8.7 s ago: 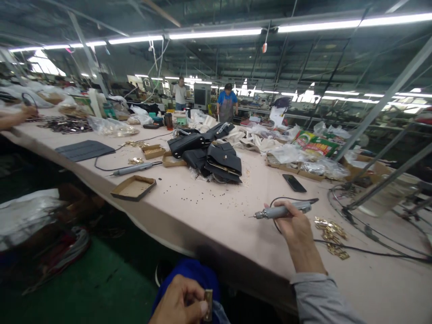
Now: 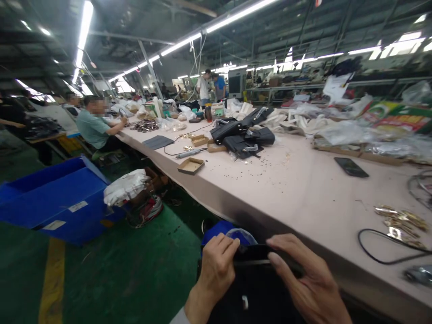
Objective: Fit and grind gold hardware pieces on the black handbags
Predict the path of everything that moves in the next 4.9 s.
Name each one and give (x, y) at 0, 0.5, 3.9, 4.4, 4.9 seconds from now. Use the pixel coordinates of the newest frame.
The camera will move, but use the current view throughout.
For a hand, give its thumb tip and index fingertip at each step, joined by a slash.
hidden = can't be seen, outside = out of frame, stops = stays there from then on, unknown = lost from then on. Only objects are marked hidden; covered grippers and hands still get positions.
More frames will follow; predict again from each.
black handbag: (250, 290) (238, 302) hidden (257, 277) (248, 303)
gold clasp frame: hidden hidden (328, 214) (299, 218) (240, 263)
right hand: (277, 260)/(272, 248) (241, 257)/(236, 258) (339, 217)/(333, 217) (301, 221)/(297, 219) (242, 256)/(240, 257)

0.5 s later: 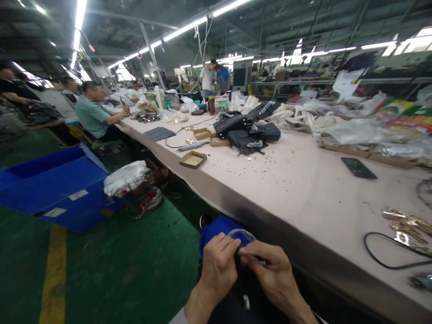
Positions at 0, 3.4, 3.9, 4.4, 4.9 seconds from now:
black handbag: (242, 302) hidden (262, 277) (251, 302) (249, 310)
gold clasp frame: hidden (336, 215) (307, 218) (244, 261) (243, 270)
right hand: (245, 256)/(241, 257) (347, 219)/(340, 218) (309, 221)/(305, 219) (246, 254)/(244, 255) (245, 259)/(241, 262)

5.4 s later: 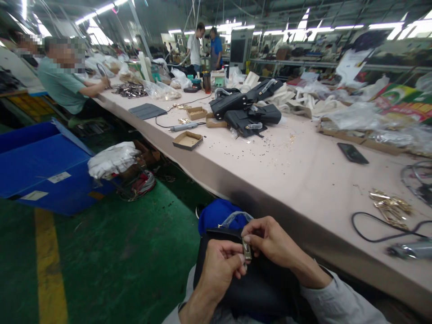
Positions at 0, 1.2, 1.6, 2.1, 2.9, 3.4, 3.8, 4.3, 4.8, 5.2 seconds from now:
black handbag: (250, 286) (249, 288) (250, 292) (244, 293) (239, 282) (238, 271) (237, 269) (237, 270) (239, 272) (238, 276)
gold clasp frame: (247, 250) (248, 238) (249, 235) (245, 234) (240, 230) (238, 229) stops
left hand: (246, 258)/(252, 256) (244, 239)/(254, 245) (244, 235)/(252, 244) (240, 233)/(247, 240) (236, 230)/(241, 236) (235, 225)/(240, 232) (235, 224)/(239, 231) (239, 226)/(238, 231) unknown
right hand: (244, 238)/(244, 244) (252, 240)/(249, 249) (254, 240)/(247, 246) (249, 236)/(251, 251) (242, 229)/(243, 244) (241, 225)/(247, 239) (240, 224)/(246, 238) (239, 224)/(247, 237) (241, 234)/(241, 237) (239, 235)/(239, 237)

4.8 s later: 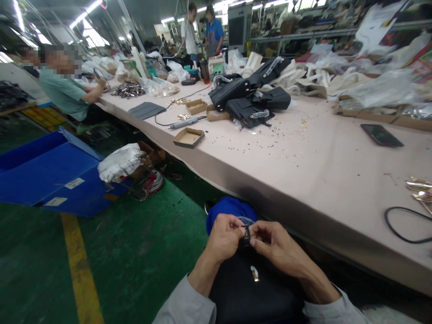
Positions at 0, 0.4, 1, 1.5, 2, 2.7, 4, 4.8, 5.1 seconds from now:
black handbag: (251, 286) (251, 291) (253, 295) (251, 298) (245, 299) (243, 294) (246, 292) (242, 294) (240, 293)
gold clasp frame: (247, 233) (246, 233) (245, 234) (243, 239) (239, 239) (234, 236) (240, 238) (237, 239) (234, 240)
right hand: (251, 242)/(251, 245) (249, 243)/(249, 244) (250, 244)/(250, 246) (247, 245)/(251, 251) (244, 248)/(243, 249) (237, 245)/(240, 246) (242, 234)/(244, 246) (239, 237)/(245, 248) (237, 237)/(241, 247)

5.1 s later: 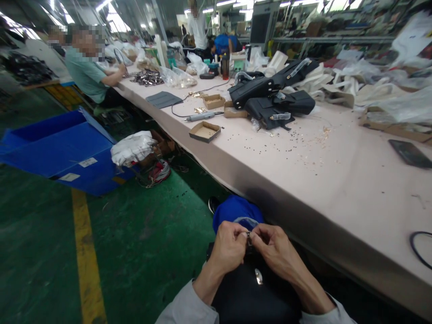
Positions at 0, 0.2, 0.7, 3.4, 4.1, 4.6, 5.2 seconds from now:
black handbag: (254, 292) (255, 294) (257, 293) hidden hidden (262, 236) (260, 273)
gold clasp frame: (249, 238) (248, 239) (249, 238) hidden hidden (256, 209) (253, 218)
gold backing plate: (273, 134) (273, 134) (273, 134) (266, 128) (273, 145) (274, 210) (259, 218)
left hand: (246, 235)/(252, 245) (243, 236)/(250, 242) (251, 245)/(255, 242) unknown
right hand: (252, 236)/(256, 246) (253, 247)/(252, 246) (254, 244)/(253, 244) (274, 131)/(271, 134) (277, 137)/(276, 142) (282, 210)/(282, 217) (260, 212)/(258, 216)

